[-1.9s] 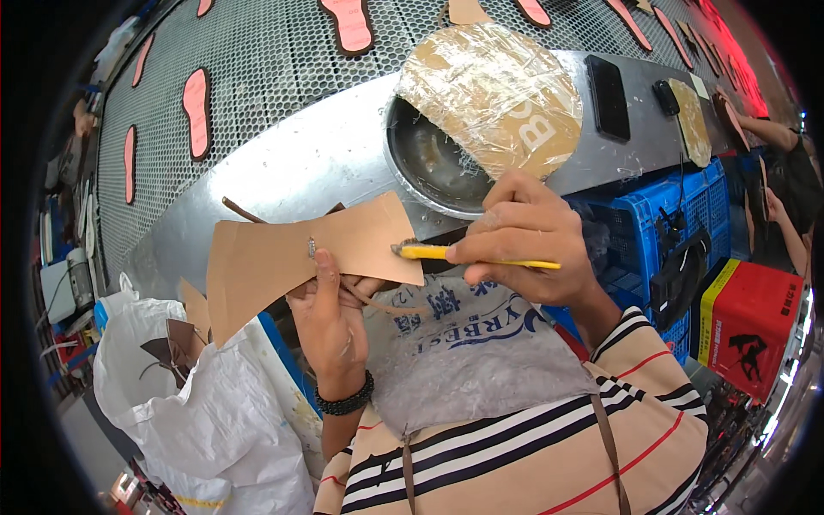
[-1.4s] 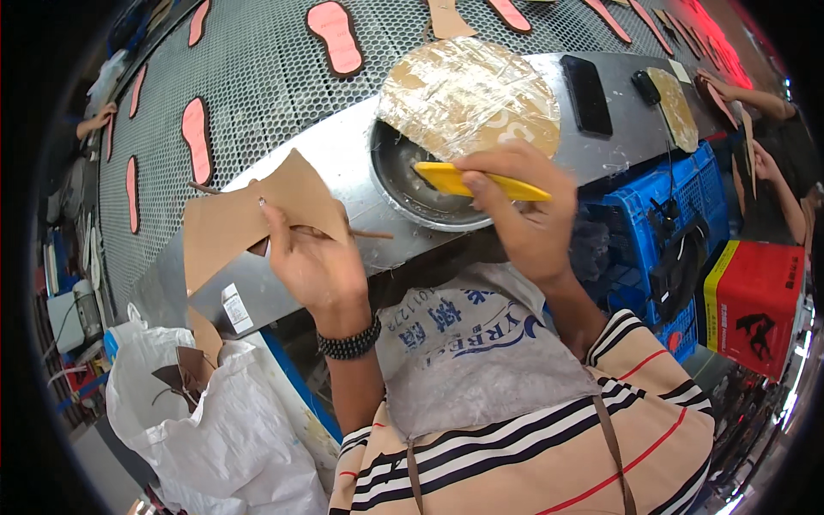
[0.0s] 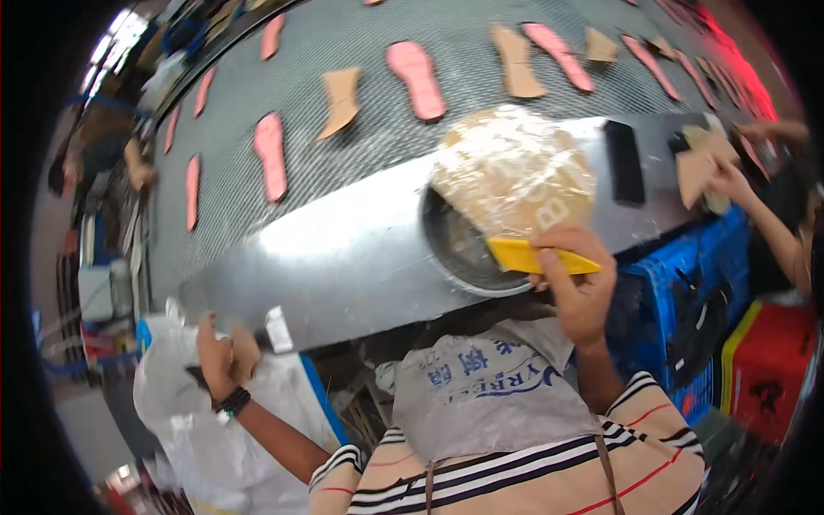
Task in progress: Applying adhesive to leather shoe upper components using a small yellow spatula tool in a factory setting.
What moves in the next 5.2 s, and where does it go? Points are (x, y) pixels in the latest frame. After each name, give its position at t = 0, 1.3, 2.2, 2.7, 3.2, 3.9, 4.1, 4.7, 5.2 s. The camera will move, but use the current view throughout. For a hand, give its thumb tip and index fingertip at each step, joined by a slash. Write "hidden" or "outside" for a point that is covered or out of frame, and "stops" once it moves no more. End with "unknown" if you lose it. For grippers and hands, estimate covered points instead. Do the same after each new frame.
yellow glue spatula: (541, 257) (472, 272) (473, 298) (450, 277) (451, 280) (475, 303) (427, 314) (438, 366) (455, 284)
tan leather shoe upper: (242, 351) (395, 353) (394, 363) (373, 333) (378, 340) (315, 332) (317, 337) (313, 328) (309, 293)
left hand: (232, 313)/(226, 299) (406, 330)/(412, 306) (407, 337)/(404, 296) (368, 302)/(351, 277) (375, 329)/(366, 293) (345, 338)/(345, 326) (348, 337)/(350, 324) (342, 322)/(339, 308) (327, 273)/(326, 260)
right hand: (547, 251)/(539, 247) (467, 276)/(467, 262) (469, 315)/(465, 300) (450, 276)/(446, 267) (444, 280)/(447, 270) (482, 290)/(472, 280) (425, 329)/(418, 309) (434, 383)/(427, 367) (447, 283)/(446, 274)

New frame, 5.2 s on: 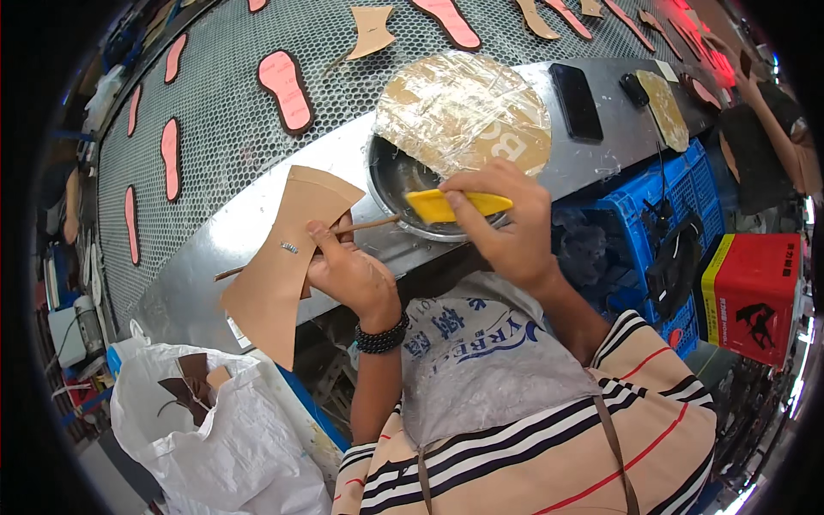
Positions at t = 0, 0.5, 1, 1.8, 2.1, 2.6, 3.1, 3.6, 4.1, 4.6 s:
yellow glue spatula: (457, 203) (472, 203) (507, 199) (472, 206) (484, 207) (492, 201) (446, 203) (437, 213) (449, 196) (432, 235)
tan leather shoe upper: (291, 250) (245, 221) (252, 95) stops
tan leather shoe upper: hidden hidden hidden hidden (225, 263) (245, 286) (264, 307) (354, 306) (361, 301) (349, 306)
left hand: (308, 223)/(305, 212) (273, 204)/(272, 195) (177, 188)/(177, 181) (207, 342)/(185, 335) (241, 245)/(211, 234) (270, 259)/(256, 264) (286, 322)/(272, 287) (367, 285)/(374, 265) (383, 278)/(391, 274) (369, 282)/(380, 270)
right hand: (448, 205)/(446, 195) (470, 193)/(469, 185) (509, 187)/(506, 184) (464, 204)/(463, 193) (477, 206)/(472, 194) (487, 202)/(479, 188) (441, 208)/(433, 193) (434, 219)/(431, 206) (443, 194)/(436, 186) (437, 255)/(427, 242)

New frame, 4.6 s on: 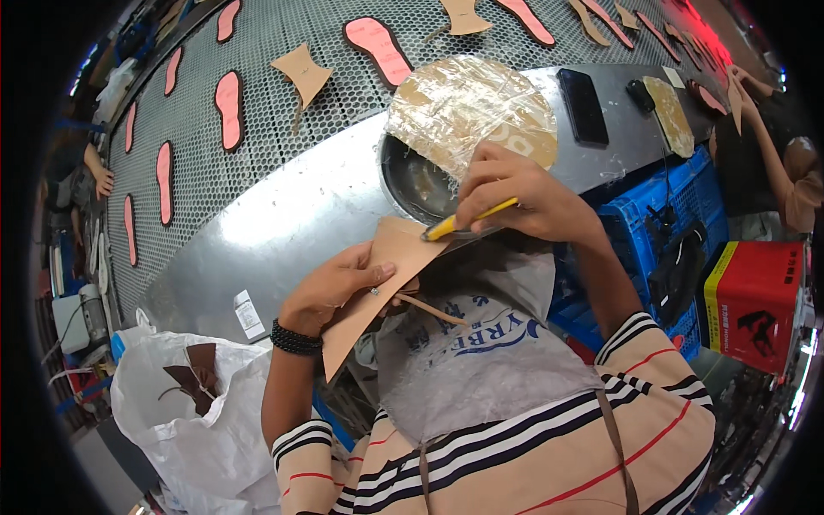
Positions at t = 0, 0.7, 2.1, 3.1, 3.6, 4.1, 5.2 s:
yellow glue spatula: (469, 218) (449, 196) (425, 238) (437, 216) (473, 229) (485, 242) (459, 257)
tan leather shoe upper: (376, 288) (339, 283) (315, 293) (303, 238) (263, 256) (215, 119) (237, 94)
left hand: (400, 264)/(407, 256) (341, 267)/(326, 251) (330, 291)/(320, 274) (343, 230)/(327, 211) (265, 267)/(260, 244) (165, 136)/(174, 132) (108, 305)/(67, 281)
right hand: (473, 236)/(464, 224) (450, 188)/(449, 179) (422, 246)/(420, 232) (439, 208)/(437, 200) (480, 218)/(477, 212) (493, 238)/(491, 233) (467, 244)/(472, 243)

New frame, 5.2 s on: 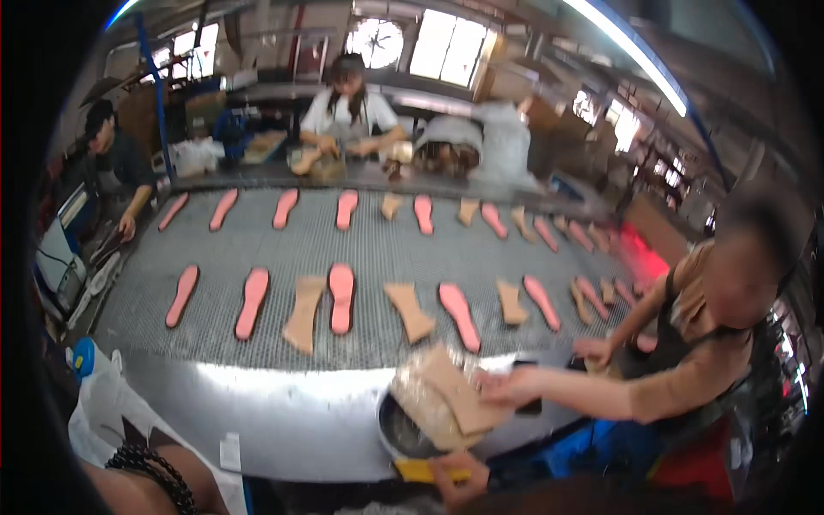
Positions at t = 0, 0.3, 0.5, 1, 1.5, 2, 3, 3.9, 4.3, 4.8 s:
yellow glue spatula: (429, 471) (434, 478) (471, 477) (485, 476) (435, 447) (406, 443) (416, 454) (405, 449) (412, 440) (417, 446)
tan leather shoe upper: (456, 389) (456, 389) (456, 389) (449, 380) (322, 463) (342, 483) (348, 492) (341, 469) (336, 494) (297, 484)
left hand: (242, 392)/(240, 359) (284, 367)/(284, 333) (440, 355)/(463, 328) (435, 385)/(434, 375) (352, 462)/(340, 456) (355, 479)/(352, 457) (366, 485)/(360, 456) (347, 463)/(336, 444) (337, 492)/(331, 468) (322, 489)/(312, 472)
right hand: (435, 465)/(439, 465) (438, 474)/(439, 470) (477, 471)/(475, 467) (492, 472)/(489, 469) (439, 446)/(436, 441) (410, 444)/(407, 437) (415, 463)/(411, 452) (410, 440)/(409, 437) (410, 438)/(410, 433) (418, 441)/(416, 441)

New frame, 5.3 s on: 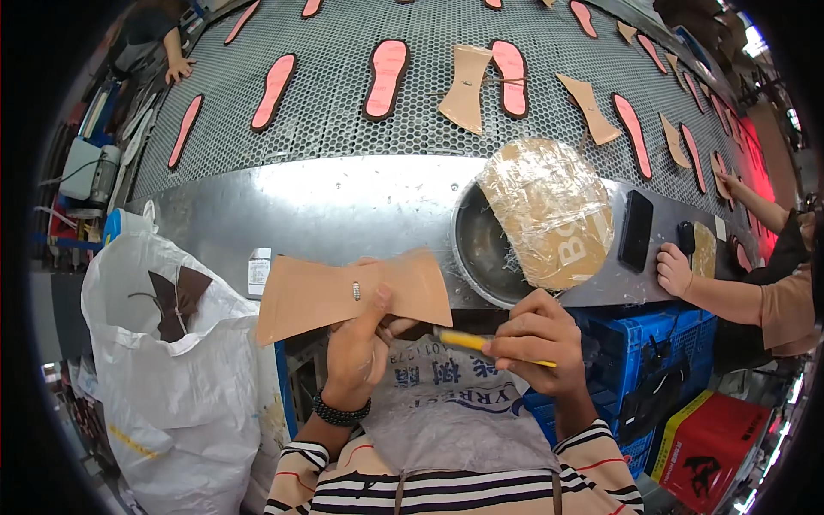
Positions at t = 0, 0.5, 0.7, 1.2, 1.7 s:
yellow glue spatula: (492, 346) (504, 274) (483, 282) (543, 300) (553, 290)
tan leather shoe upper: (355, 292) (342, 235) (339, 242) (355, 115) (435, 18)
left hand: (382, 285)/(379, 263) (353, 220)/(357, 205) (353, 226)/(350, 206) (362, 120)/(362, 108) (369, 20)/(372, 23)
right hand: (489, 362)/(490, 345) (503, 270)/(504, 262) (493, 271)/(492, 268) (548, 296)/(547, 293) (564, 286)/(564, 282)

